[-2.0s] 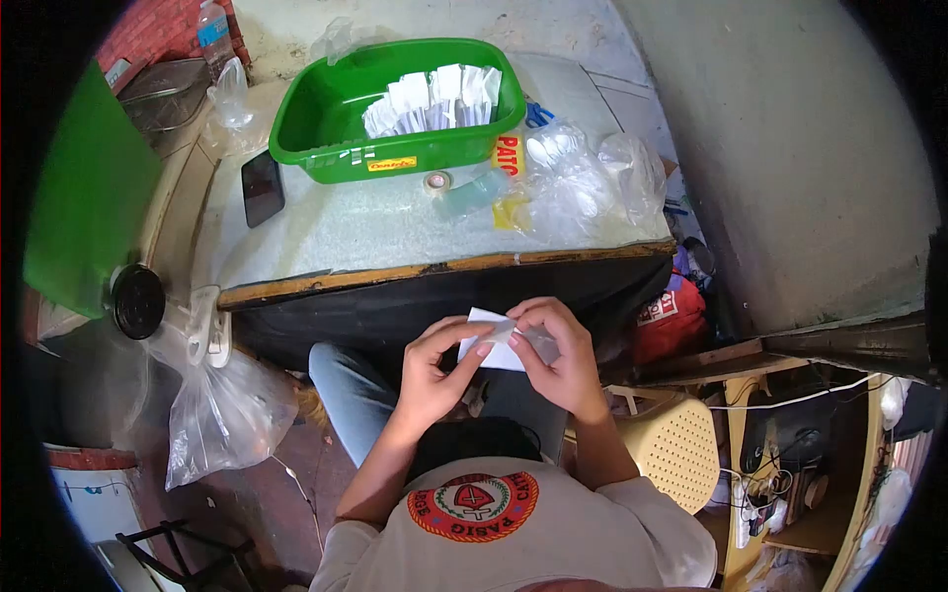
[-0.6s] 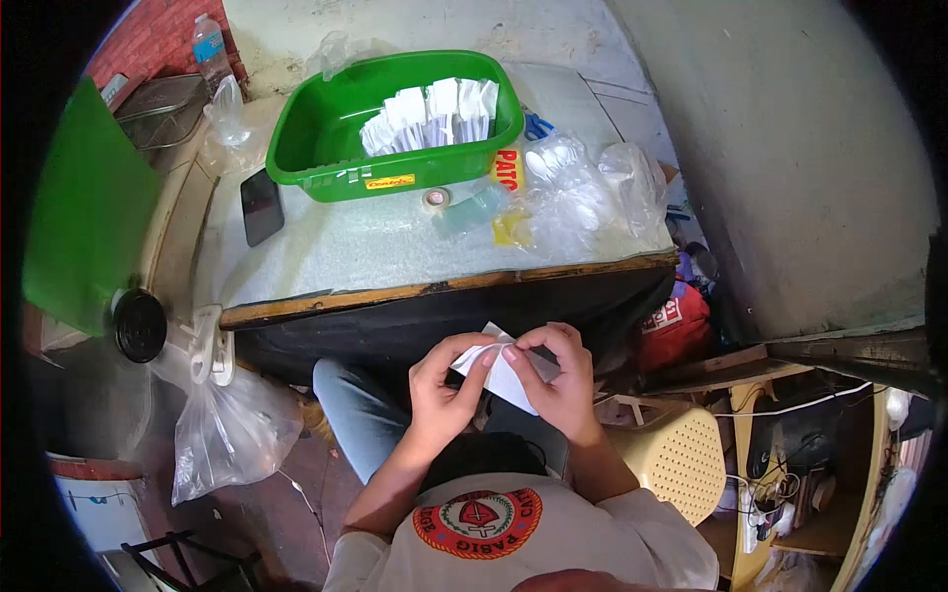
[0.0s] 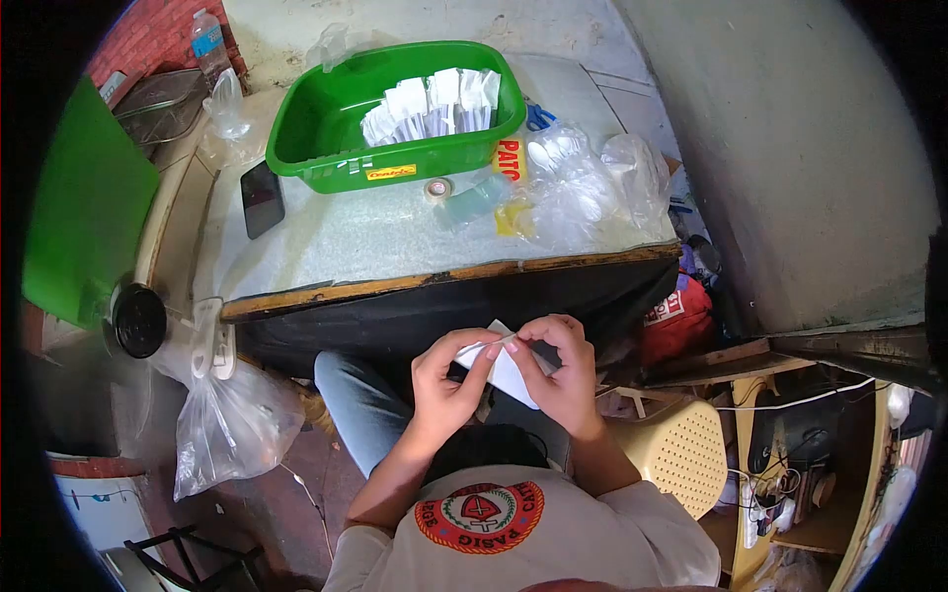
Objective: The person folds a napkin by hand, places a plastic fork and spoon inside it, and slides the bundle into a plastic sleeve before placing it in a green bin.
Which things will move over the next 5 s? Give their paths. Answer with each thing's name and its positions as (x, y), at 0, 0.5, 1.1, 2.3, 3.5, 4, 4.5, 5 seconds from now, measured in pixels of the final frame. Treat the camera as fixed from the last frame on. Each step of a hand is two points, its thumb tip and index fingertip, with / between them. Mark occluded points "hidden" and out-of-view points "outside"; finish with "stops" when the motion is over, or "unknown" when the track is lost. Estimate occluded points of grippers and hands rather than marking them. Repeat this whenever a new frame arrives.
left hand: (493, 350)/(491, 336) (493, 348)/(489, 339) (494, 342)/(491, 324) (470, 331)/(484, 316) (476, 338)/(480, 331) (480, 343)/(487, 335) (482, 340)/(491, 331) (459, 342)/(461, 335)
right hand: (511, 347)/(522, 340) (513, 348)/(527, 342) (511, 343)/(527, 337) (503, 336)/(514, 329) (497, 359)/(508, 353) (504, 345)/(516, 340) (502, 337)/(513, 332) (621, 213)/(625, 206)

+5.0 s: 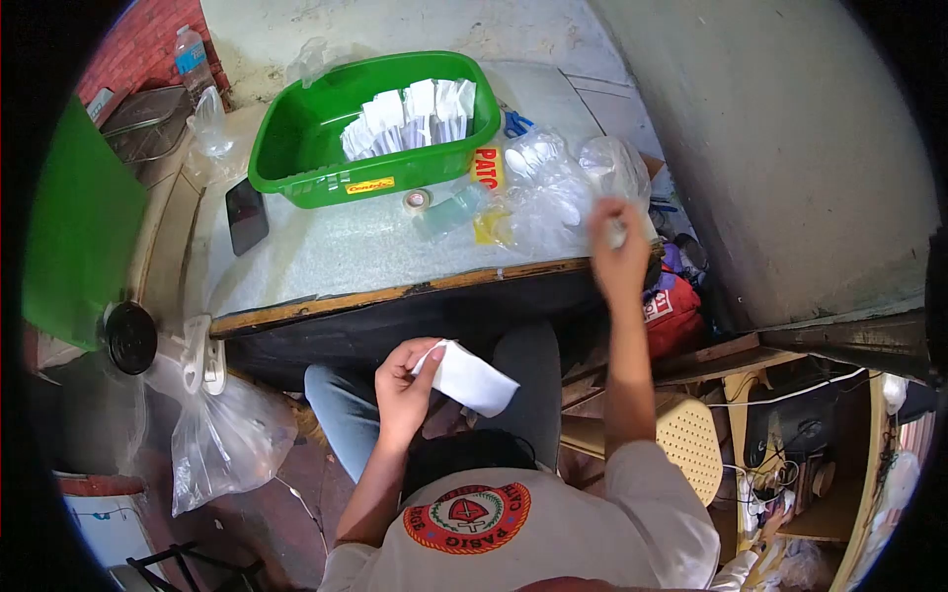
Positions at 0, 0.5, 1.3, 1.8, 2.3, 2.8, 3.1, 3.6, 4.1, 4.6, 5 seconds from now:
white paper napkin: (470, 377) (445, 392) (447, 393) stops
left hand: (440, 352)/(442, 345) (424, 382)/(426, 377) (425, 382)/(428, 379) (429, 381)/(432, 378) (430, 382)/(432, 378) (430, 381)/(432, 377) (431, 381)/(433, 379) stops
right hand: (597, 217)/(601, 209) (597, 198)/(600, 189) (620, 186)/(634, 178) (646, 179)/(641, 175) (637, 182)/(635, 175) (633, 185)/(635, 174) stops

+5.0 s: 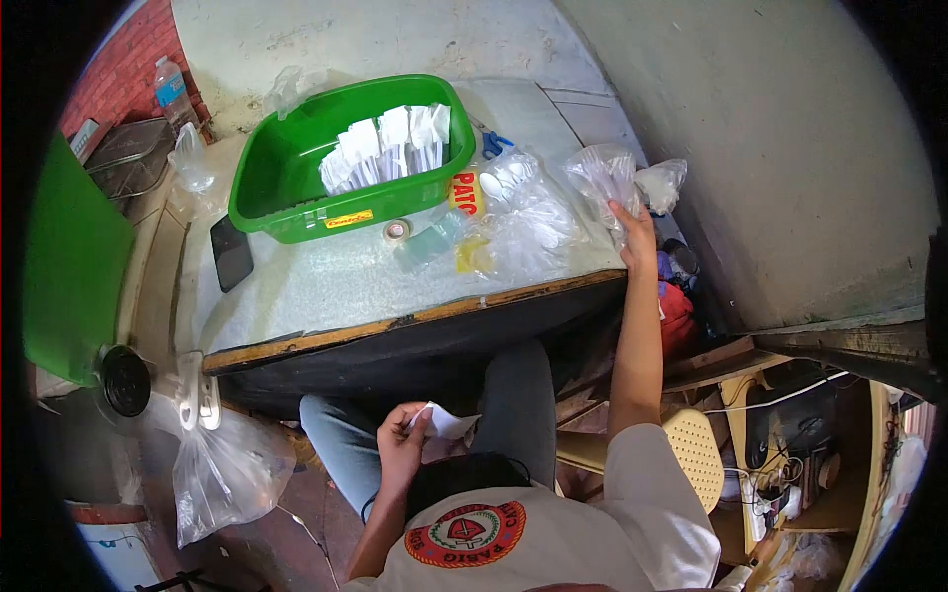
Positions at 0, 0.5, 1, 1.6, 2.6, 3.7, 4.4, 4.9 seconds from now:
white paper napkin: (443, 422) (443, 421) (443, 423) (463, 417) (451, 416) (465, 433) (480, 432) (460, 429)
clear bag of white plastic cutlery: (613, 182) (608, 185) (585, 189) (582, 211) stops
clear plastic bag with green-printed napkin pack: hidden hidden hidden hidden hidden outside (710, 555) (712, 549)
left hand: (426, 413)/(430, 410) (426, 413)/(429, 409) (427, 413)/(430, 409) (440, 398)/(441, 387) (426, 395)/(424, 388) (440, 412)/(442, 409) (459, 413)/(459, 408) (441, 413)/(441, 409)
right hand: (610, 205)/(616, 187) (606, 210)/(619, 188) (587, 213)/(599, 192) (481, 390)/(484, 379) (471, 411)/(476, 393) (734, 485)/(722, 457) (711, 545)/(709, 512) (743, 486)/(732, 457)

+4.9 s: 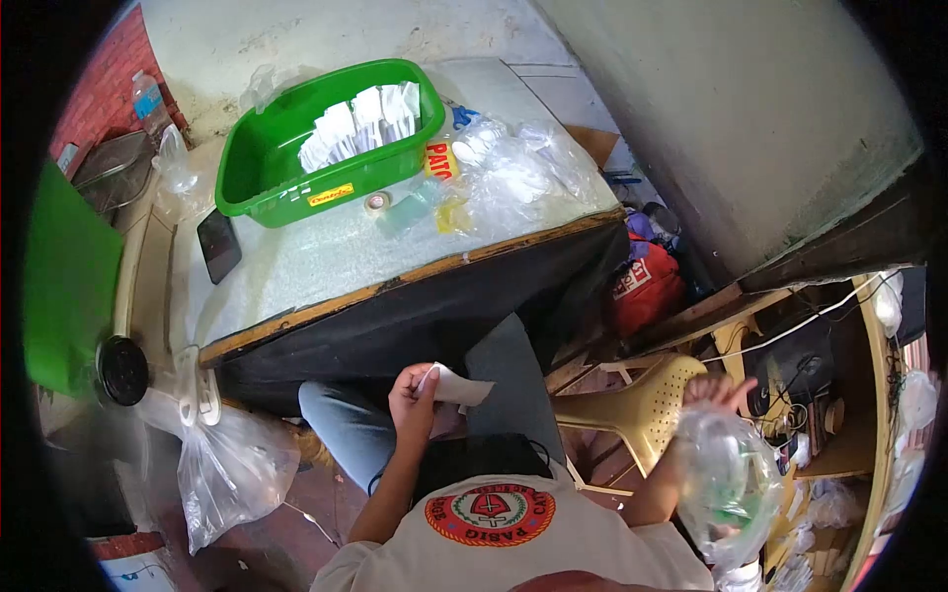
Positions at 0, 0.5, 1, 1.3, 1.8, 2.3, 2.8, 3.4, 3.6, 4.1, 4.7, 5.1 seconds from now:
white paper napkin: (456, 388) (491, 426) (471, 406) (459, 393) (448, 415) (431, 414) (441, 397) (443, 400) (436, 401) (431, 382) (427, 393) (436, 383)
clear plastic bag with green-printed napkin pack: (729, 485) (582, 362) (491, 374) (507, 360) (575, 120) (481, 93) (476, 108) stops
left hand: (436, 373)/(436, 370) (490, 419)/(491, 413) (458, 423)/(448, 387) (481, 396)/(485, 385) (437, 401)/(438, 394) (417, 402)/(418, 396) (410, 376)/(413, 371) (421, 377)/(417, 366) (416, 375)/(414, 363) (413, 365)/(407, 352) (409, 365)/(401, 355) (416, 367)/(418, 356)
right hand: (750, 417)/(733, 387) (653, 184)/(574, 210) (501, 253)/(491, 276) (563, 411)/(513, 302) (601, 132)/(603, 112) (490, 113)/(500, 93) (488, 146)/(511, 97) (449, 375)/(451, 365) (445, 379)/(449, 373) (441, 370)/(446, 363) (437, 370)/(441, 361) (446, 366)/(447, 357)

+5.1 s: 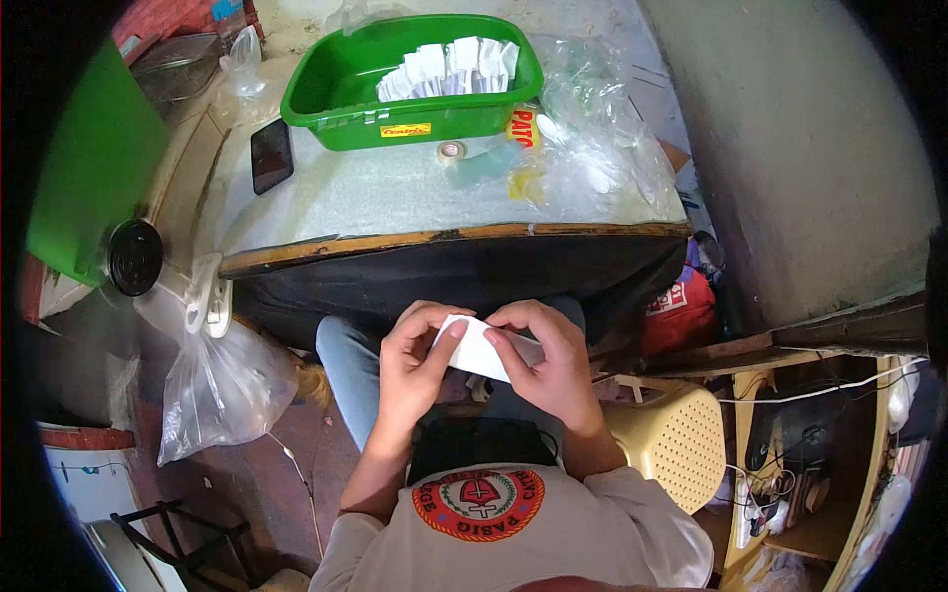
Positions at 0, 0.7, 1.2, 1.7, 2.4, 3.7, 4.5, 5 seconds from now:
left hand: (461, 326)/(467, 315) (436, 313)/(442, 302) (433, 312)/(432, 299) (434, 318)/(427, 299) (425, 324)/(425, 314) (458, 336)/(444, 316) (453, 336)/(449, 311) (465, 340)/(461, 319)
right hand: (496, 333)/(501, 323) (515, 355)/(530, 345) (526, 345)/(539, 340) (531, 336)/(547, 334) (531, 338)/(554, 333) (550, 339)/(538, 337) (537, 346)/(519, 339) (520, 356)/(508, 346)

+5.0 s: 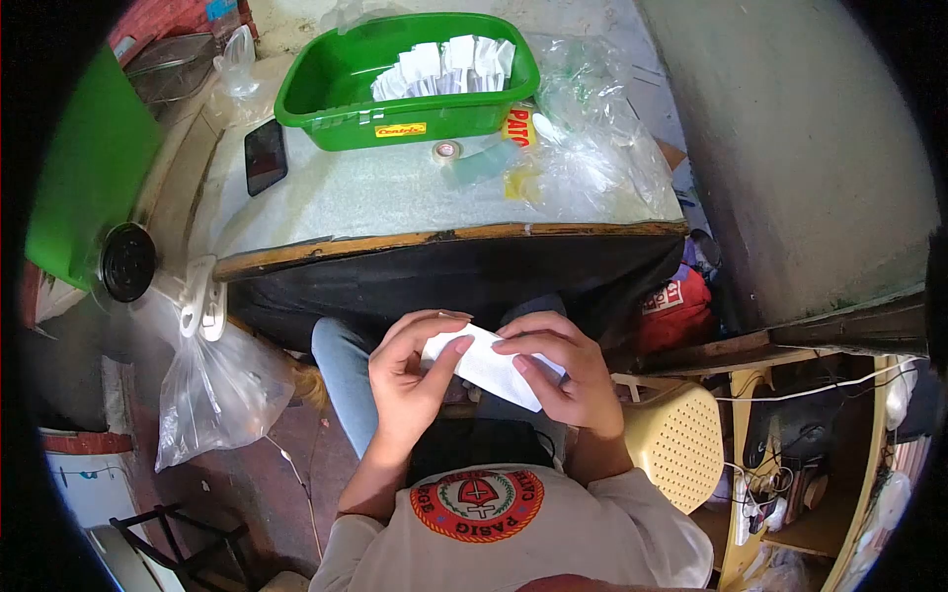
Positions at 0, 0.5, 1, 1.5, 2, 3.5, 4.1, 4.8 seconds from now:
white paper napkin: (489, 366) (491, 377) (493, 385) (494, 378) (489, 382) (486, 389) (492, 362) (493, 349)
left hand: (462, 343)/(458, 322) (466, 345)/(467, 329) (469, 341)/(454, 328) (469, 340)/(462, 332) (462, 342)/(451, 328) (470, 340)/(463, 325) (468, 347)/(430, 306) (484, 363)/(489, 341)
right hand: (518, 359)/(506, 349) (517, 371)/(504, 360) (520, 378)/(499, 349) (525, 374)/(503, 343) (520, 381)/(496, 347) (508, 385)/(481, 353) (517, 353)/(497, 323) (517, 340)/(505, 308)

